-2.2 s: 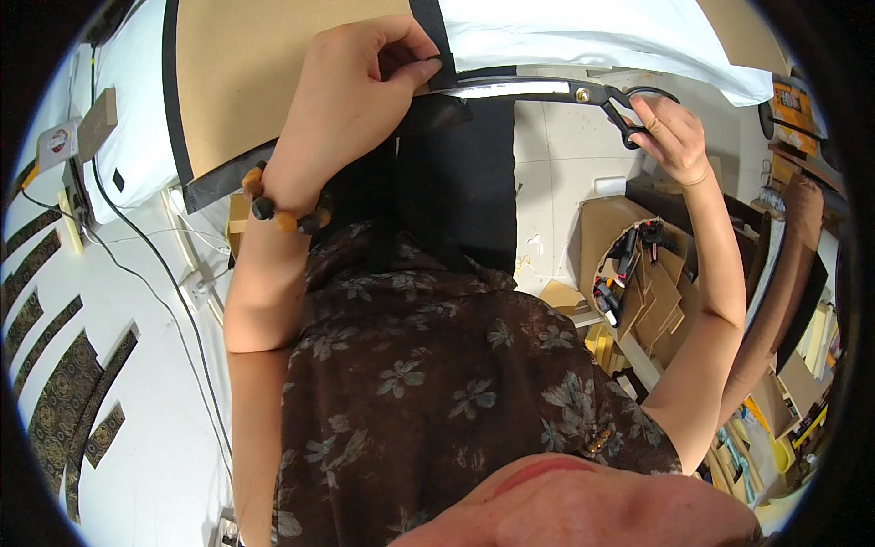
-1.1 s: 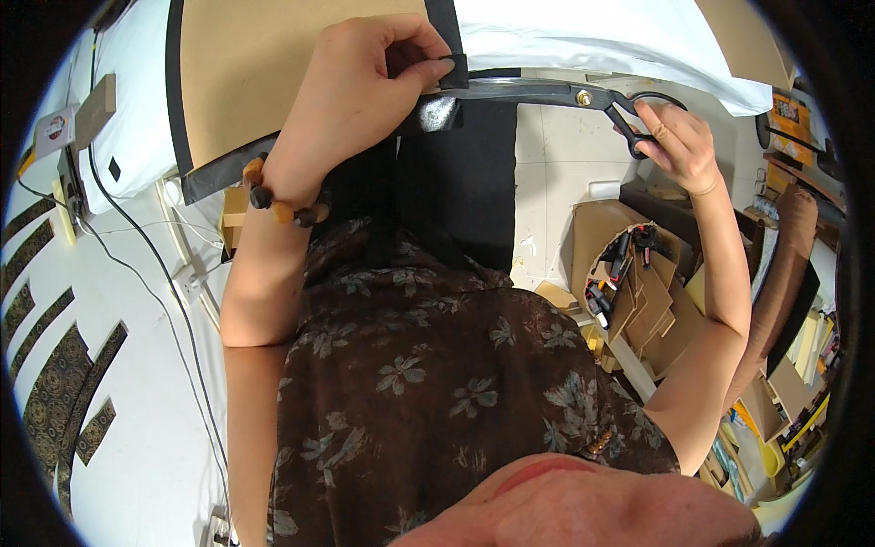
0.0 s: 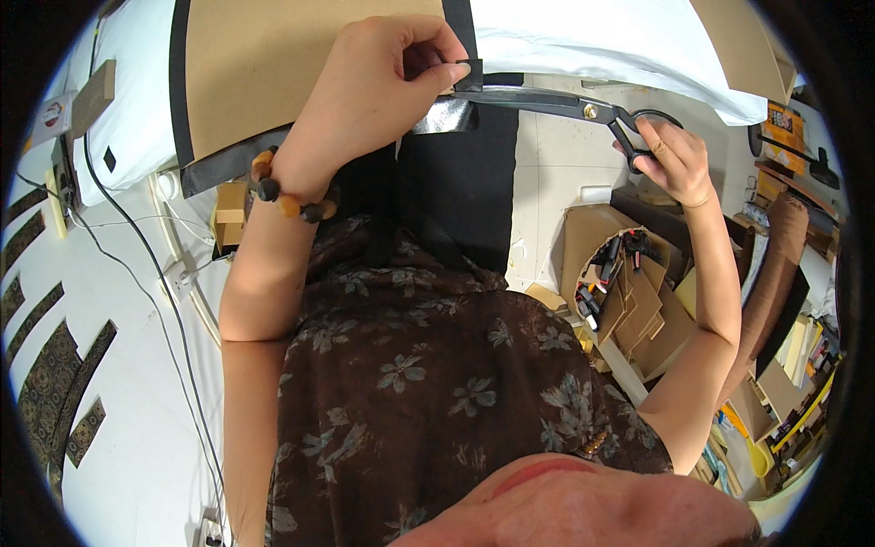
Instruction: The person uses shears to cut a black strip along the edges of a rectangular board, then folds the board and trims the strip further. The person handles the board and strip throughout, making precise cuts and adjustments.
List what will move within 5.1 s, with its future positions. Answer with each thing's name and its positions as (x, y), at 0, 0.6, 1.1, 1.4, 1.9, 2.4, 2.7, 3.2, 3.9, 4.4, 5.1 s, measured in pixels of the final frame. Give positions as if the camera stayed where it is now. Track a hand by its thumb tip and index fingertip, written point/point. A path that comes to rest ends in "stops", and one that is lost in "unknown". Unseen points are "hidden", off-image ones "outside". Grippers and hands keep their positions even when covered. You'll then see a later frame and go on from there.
large black-handled shears: (588, 111) (588, 111) (709, 107) (686, 113) (645, 107) (629, 71) (597, 26) (578, 15) (493, 112) (683, 206) (631, 162)
tan board with black edging: (298, 55) (298, 56) (347, 9) (347, 9) (347, 9) outside outside outside outside outside (387, 13)
small black strip offcut: (469, 75) (468, 76) (284, 31) (101, 183) (119, 137) (120, 137) (120, 137) (120, 137) (120, 137) (120, 137) hidden
left hand: (458, 69)/(450, 66) (455, 69)/(448, 67) (268, 47)/(269, 29) (102, 171)/(99, 171) (128, 137)/(116, 122) (510, 139)/(539, 83) (485, 104)/(495, 70) (209, 72)/(212, 82) outside unknown
right hand: (635, 153)/(635, 117) (638, 152)/(638, 116) (683, 144)/(707, 128) (649, 154)/(676, 143) (600, 155)/(631, 144) (564, 113)/(585, 117) (521, 81)/(563, 87) (517, 75)/(557, 81) (461, 172)/(500, 169) (623, 228)/(640, 215) (626, 228)/(608, 205)

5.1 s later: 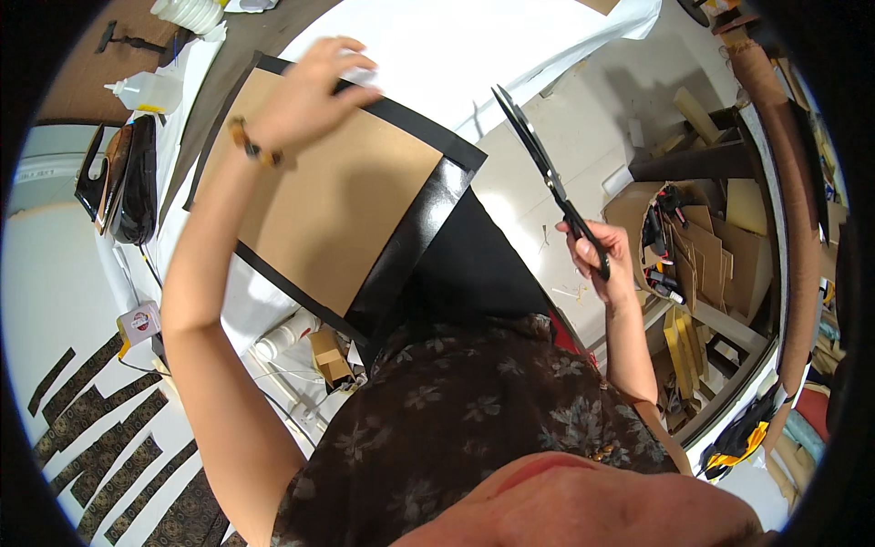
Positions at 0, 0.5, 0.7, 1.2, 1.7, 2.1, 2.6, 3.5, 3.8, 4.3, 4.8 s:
large black-handled shears: (552, 181) (560, 206) (553, 256) (524, 242) (517, 240) (518, 239) (523, 236) stops
tan board with black edging: (332, 191) (313, 175) (307, 181) (307, 175) stops
left hand: (369, 96)/(372, 68) (417, 197)/(440, 133) (432, 185)/(435, 164) (440, 188)/(446, 182) (442, 185)/(449, 179) (448, 188)/(445, 185) stops
right hand: (576, 242)/(561, 227) (606, 263)/(578, 253) (595, 303)/(574, 298) (564, 286)/(543, 287) (553, 285)/(530, 284) (555, 280)/(533, 281) (562, 277)/(539, 279) (577, 264)/(549, 272) unknown

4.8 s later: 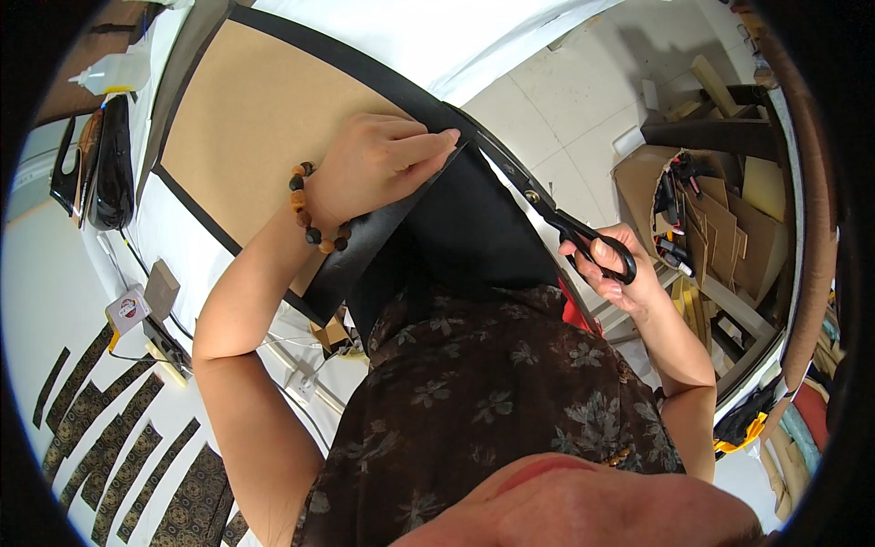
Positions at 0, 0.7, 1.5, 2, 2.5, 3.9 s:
large black-handled shears: (536, 197) (599, 89) (562, 76) (547, 63) (543, 57) (535, 57)
small black strip offcut: hidden (416, 110) (408, 111) (405, 114) (401, 115) (392, 119)
left hand: (447, 149)/(444, 146) (407, 111)/(414, 101) (420, 118)/(426, 74) (412, 118)/(410, 60) (406, 120)/(399, 70) (399, 125)/(391, 70)
right hand: (595, 241)/(565, 254) (664, 154)/(653, 110) (636, 98)/(610, 57) (610, 79)/(581, 34) (616, 69)/(582, 26) (600, 59)/(567, 21)

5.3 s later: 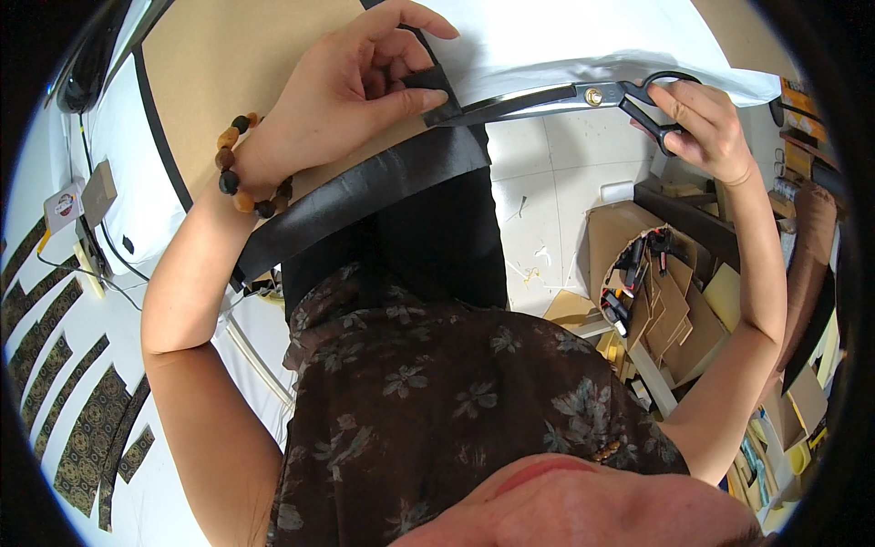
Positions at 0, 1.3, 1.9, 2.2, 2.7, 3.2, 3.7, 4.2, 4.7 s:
large black-handled shears: (593, 96) (585, 92) (726, 102) (690, 150) (632, 134) (551, 13) (571, 30) (459, 164) (499, 288)
tan board with black edging: (265, 66) (263, 70) (301, 72) (301, 72) (301, 72) (299, 69) (312, 64) (331, 66) (367, 70)
small black strip offcut: (432, 93) (432, 92) (215, 41) (109, 266) (135, 227) (130, 238) stops
left hand: (439, 105)/(462, 42) (435, 103)/(461, 40) (189, 56)/(193, 20) (107, 269)/(103, 276) (137, 233)/(127, 227) (131, 237)/(114, 243) (218, 211)/(234, 185) (236, 205)/(258, 208) (332, 192)/(361, 196)
right hand: (661, 131)/(648, 84) (659, 126)/(642, 77) (718, 154)/(734, 129) (664, 200)/(678, 182) (606, 201)/(626, 180) (470, 93)/(538, 86) (526, 96)/(564, 95) (472, 275)/(473, 225) (494, 354)/(503, 320)

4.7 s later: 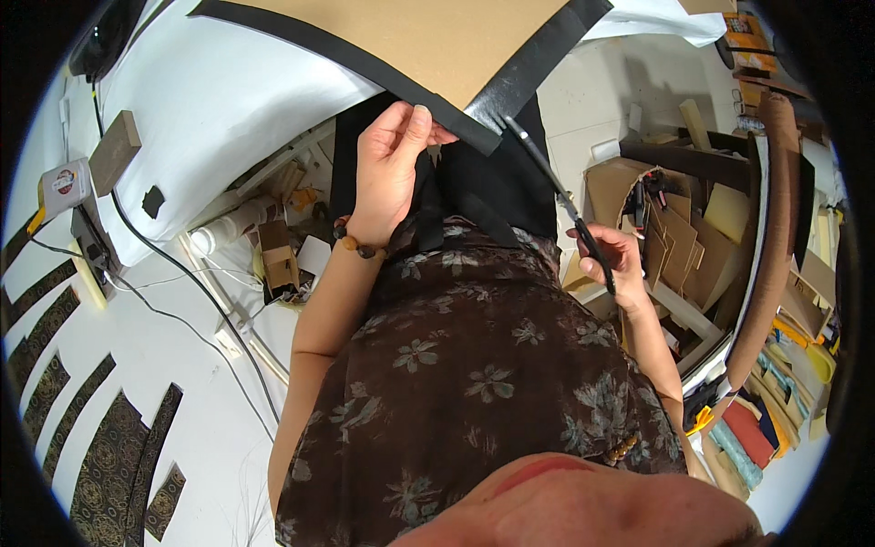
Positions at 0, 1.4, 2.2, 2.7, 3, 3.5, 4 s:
large black-handled shears: (566, 202) (554, 202) (553, 205) (604, 209) (598, 187) (553, 135) (521, 79)
tan board with black edging: (431, 21) (452, 50) (454, 49) (443, 42) (419, 37) (372, 32) (344, 40)
left hand: (422, 108)/(445, 115) (437, 125)/(462, 128) (439, 122)/(463, 128) (425, 124)/(435, 137) (386, 136)/(386, 141) (315, 148)/(318, 145) (347, 197)/(303, 182)
right hand: (577, 264)/(573, 234) (563, 255)/(573, 225) (565, 264)/(572, 231) (610, 259)/(621, 226) (601, 242)/(612, 207) (579, 194)/(579, 152) (575, 126)/(567, 83)

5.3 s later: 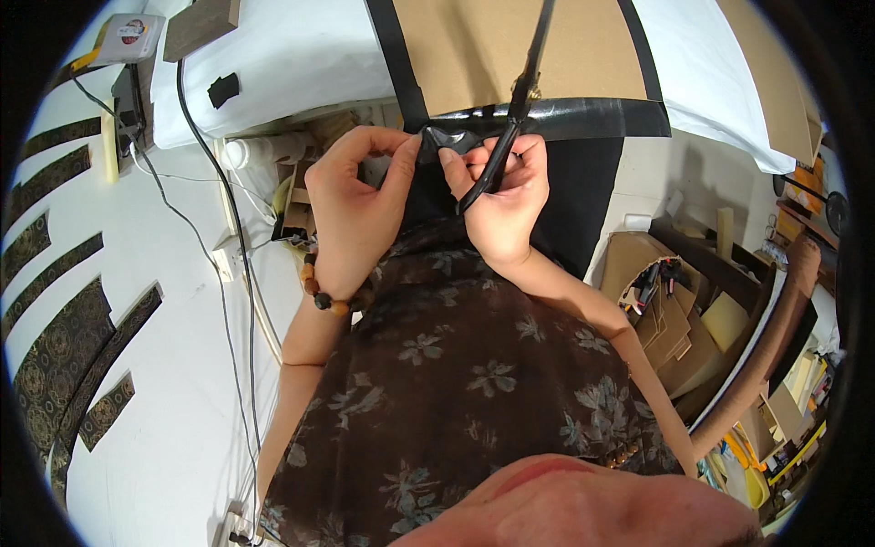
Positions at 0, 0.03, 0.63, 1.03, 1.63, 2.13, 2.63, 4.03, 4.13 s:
large black-handled shears: (525, 88) (522, 85) (497, 96) (610, 130) (566, 109) (566, 98) stops
tan board with black edging: (506, 34) (505, 33) (523, 29) (522, 34) (509, 32) (508, 32) stops
left hand: (409, 142)/(402, 143) (406, 138)/(400, 139) (386, 76)/(386, 70) (426, 75)/(425, 62) (419, 81)/(417, 67) (418, 75)/(413, 67) (413, 72)/(412, 66) (407, 82)/(411, 83) (407, 80)/(411, 81)
right hand: (444, 151)/(493, 147) (444, 151)/(492, 148) (473, 179)/(505, 165) (642, 178)/(649, 146) (626, 155)/(621, 103) (631, 135)/(616, 88) (626, 132)/(611, 86) (638, 129)/(620, 84) (635, 130)/(617, 84)

